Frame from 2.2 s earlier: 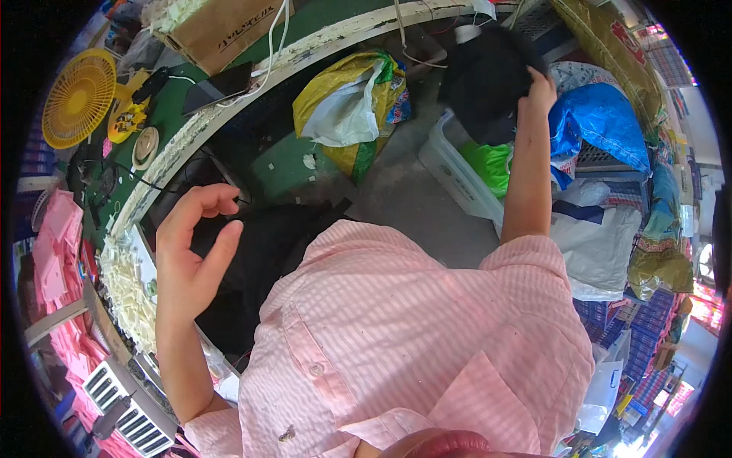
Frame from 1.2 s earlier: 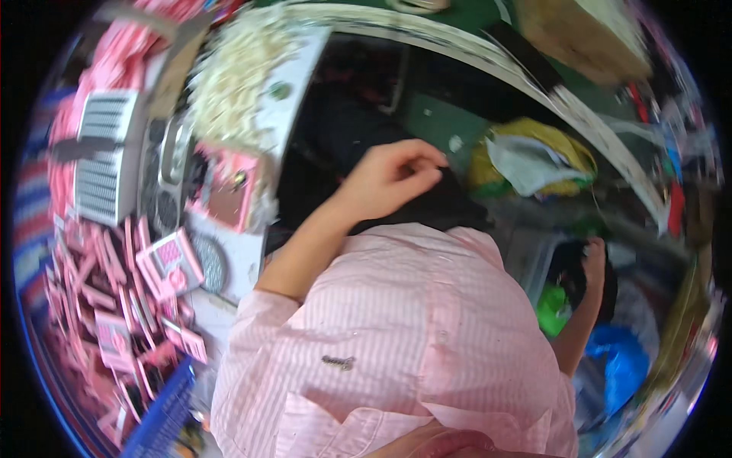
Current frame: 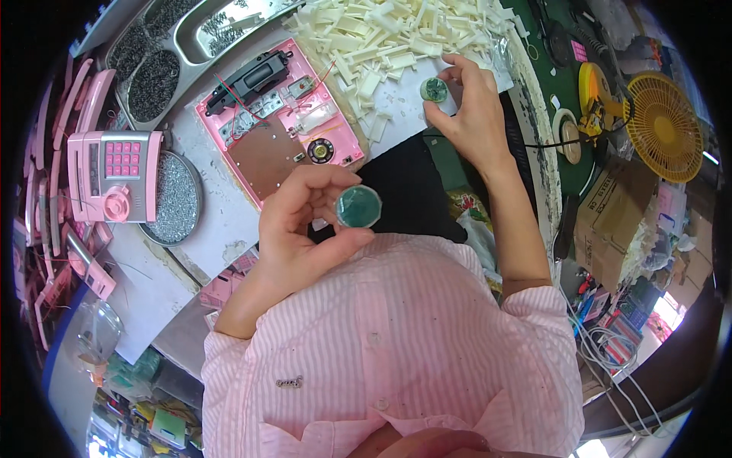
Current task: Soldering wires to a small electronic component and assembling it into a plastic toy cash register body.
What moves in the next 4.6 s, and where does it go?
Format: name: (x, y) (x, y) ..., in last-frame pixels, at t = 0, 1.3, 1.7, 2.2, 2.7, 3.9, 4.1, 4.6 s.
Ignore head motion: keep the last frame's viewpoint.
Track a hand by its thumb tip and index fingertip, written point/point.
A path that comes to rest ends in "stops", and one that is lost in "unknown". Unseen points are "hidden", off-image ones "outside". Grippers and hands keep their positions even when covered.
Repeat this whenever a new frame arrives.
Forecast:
round green jar lid: (358, 207) (426, 207) (412, 209) (393, 208) (404, 202) (411, 198) (408, 196) (409, 189)
small glass jar of green balm: (433, 90) (609, 204) (613, 199) (533, 77) (528, 69) (493, 89) (521, 81) (531, 76)
left hand: (369, 236)/(349, 172) (432, 235)/(429, 185) (421, 235)/(417, 189) (405, 234)/(395, 187) (418, 231)/(408, 184) (421, 222)/(414, 175) (416, 218)/(409, 177) (415, 207)/(416, 167)
right hand: (431, 103)/(447, 58) (604, 215)/(628, 191) (605, 212)/(635, 183) (530, 87)/(545, 57) (525, 77)/(539, 50) (489, 98)/(504, 54) (515, 86)/(536, 55) (529, 79)/(546, 58)

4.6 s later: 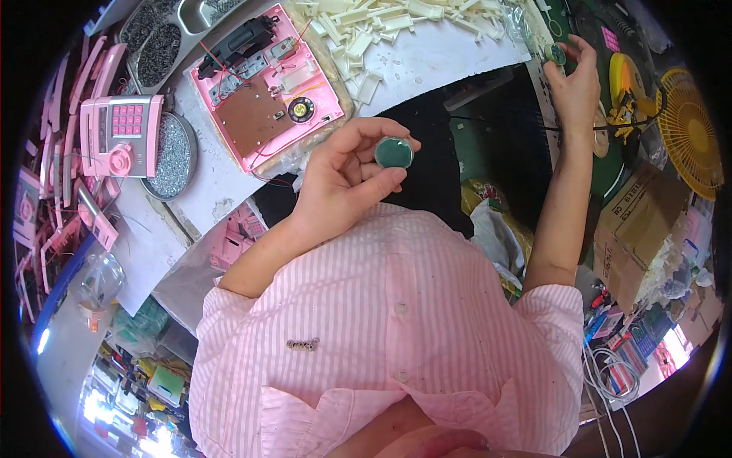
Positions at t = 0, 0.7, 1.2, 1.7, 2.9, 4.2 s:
round green jar lid: (393, 153) (398, 161) (404, 168) (411, 155) (424, 159) (389, 171)
left hand: (400, 174)/(403, 129) (398, 161)/(403, 140) (393, 154)/(409, 138) (424, 182)/(427, 129) (419, 158)/(430, 129) (399, 193)/(403, 149)
right hand: (552, 57)/(571, 37) (477, 118)/(480, 93) (422, 164)/(419, 185) (428, 130)/(396, 150) (448, 142)/(421, 161) (590, 131)/(591, 125)

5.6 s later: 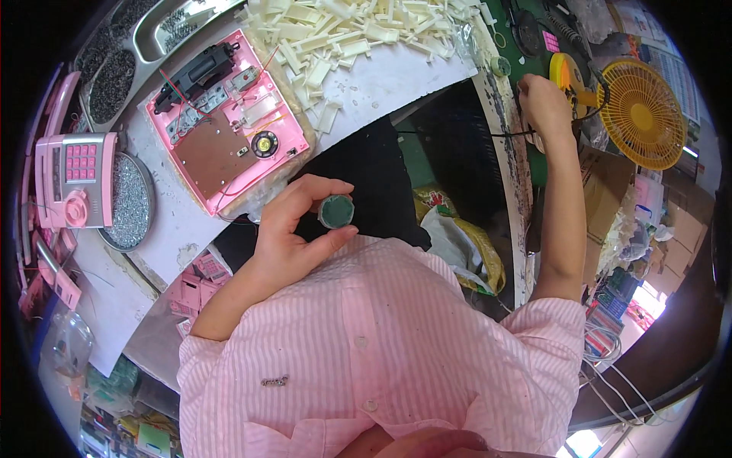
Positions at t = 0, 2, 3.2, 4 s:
round green jar lid: (336, 212) (407, 243) (526, 192) hidden
left hand: (350, 231)/(346, 191) (407, 251)/(424, 235) (522, 192)/(537, 188) (527, 198)/(533, 200)
right hand: (527, 87)/(525, 81) (414, 287)/(415, 289) (377, 218)/(373, 220) (387, 168)/(385, 167)

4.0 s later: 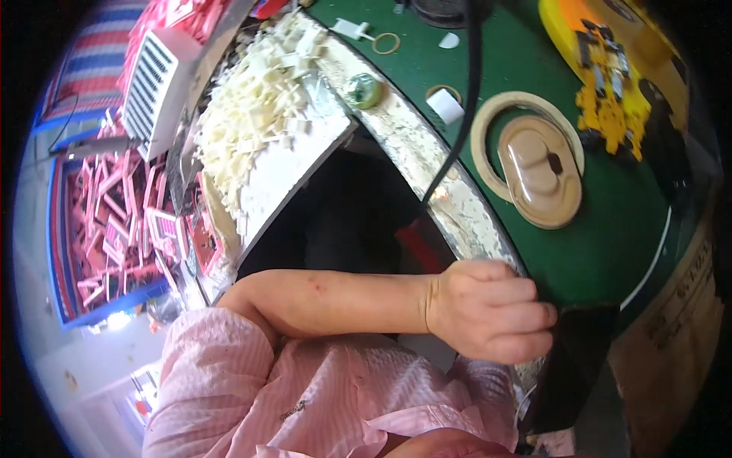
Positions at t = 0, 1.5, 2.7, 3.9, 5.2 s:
round green jar lid: hidden (180, 292) (176, 308) (161, 267) hidden
crumpled white tissue: hidden (284, 170) hidden (296, 175) (596, 231)
left hand: (533, 329)/(540, 335) (229, 303)/(219, 291) (208, 305)/(196, 281) (189, 253)/(200, 243) (385, 60)/(394, 20)
right hand: (503, 245)/(503, 244) (290, 192)/(274, 167) (303, 184)/(284, 178) (303, 184)/(275, 169) (396, 256)/(397, 249)

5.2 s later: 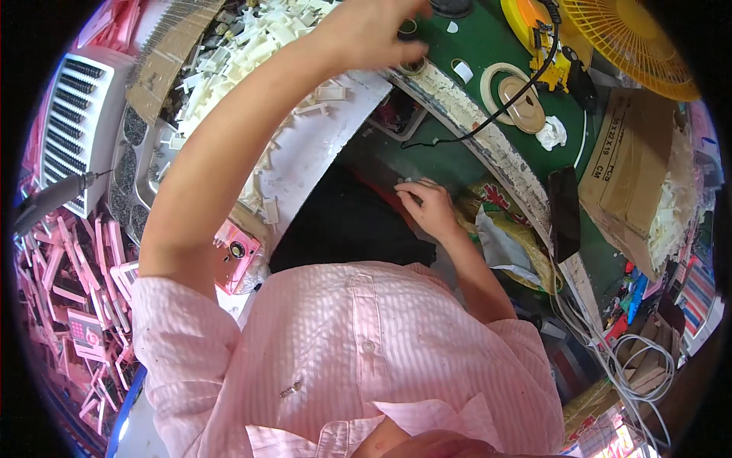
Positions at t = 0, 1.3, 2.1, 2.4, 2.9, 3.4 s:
small glass jar of green balm: (412, 62) (322, 127) (193, 92) hidden hidden (225, 114)
left hand: (411, 40)/(416, 10) (317, 154)/(326, 107) (188, 117)/(193, 69) unknown
right hand: (403, 194)/(400, 189) (475, 137)/(380, 109) (445, 128)/(348, 118) (421, 134)/(340, 133) (328, 150)/(275, 138) (374, 95)/(240, 108)

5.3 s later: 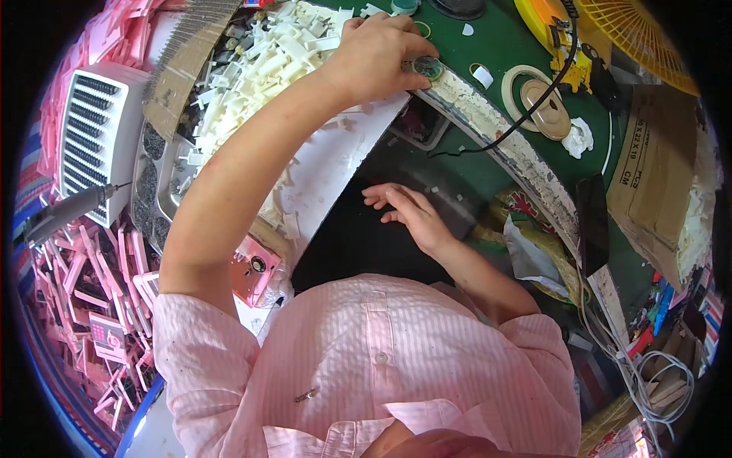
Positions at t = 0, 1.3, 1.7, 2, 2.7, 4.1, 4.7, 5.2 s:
round green jar lid: (404, 6) (404, 6) (402, 6) (401, 6) (399, 6) (262, 232) (270, 255) (282, 269)
small glass jar of green balm: (427, 69) (318, 184) (308, 188) stops
black soldering iron: hidden outside outside outside outside outside (563, 8) (438, 229)
left hand: (420, 80)/(431, 53) (312, 193)/(314, 172) (292, 214)/(286, 167) (263, 262)/(257, 255) (298, 294)/(282, 292) (229, 229)/(273, 221) (273, 272)/(263, 231) (284, 290)/(276, 241)
right hand: (388, 190)/(367, 196) (377, 238)/(375, 206) (412, 247)/(420, 204) (559, 162)/(564, 143) (416, 22)/outside outside (641, 91)/(619, 59) (478, 242)/(488, 194)

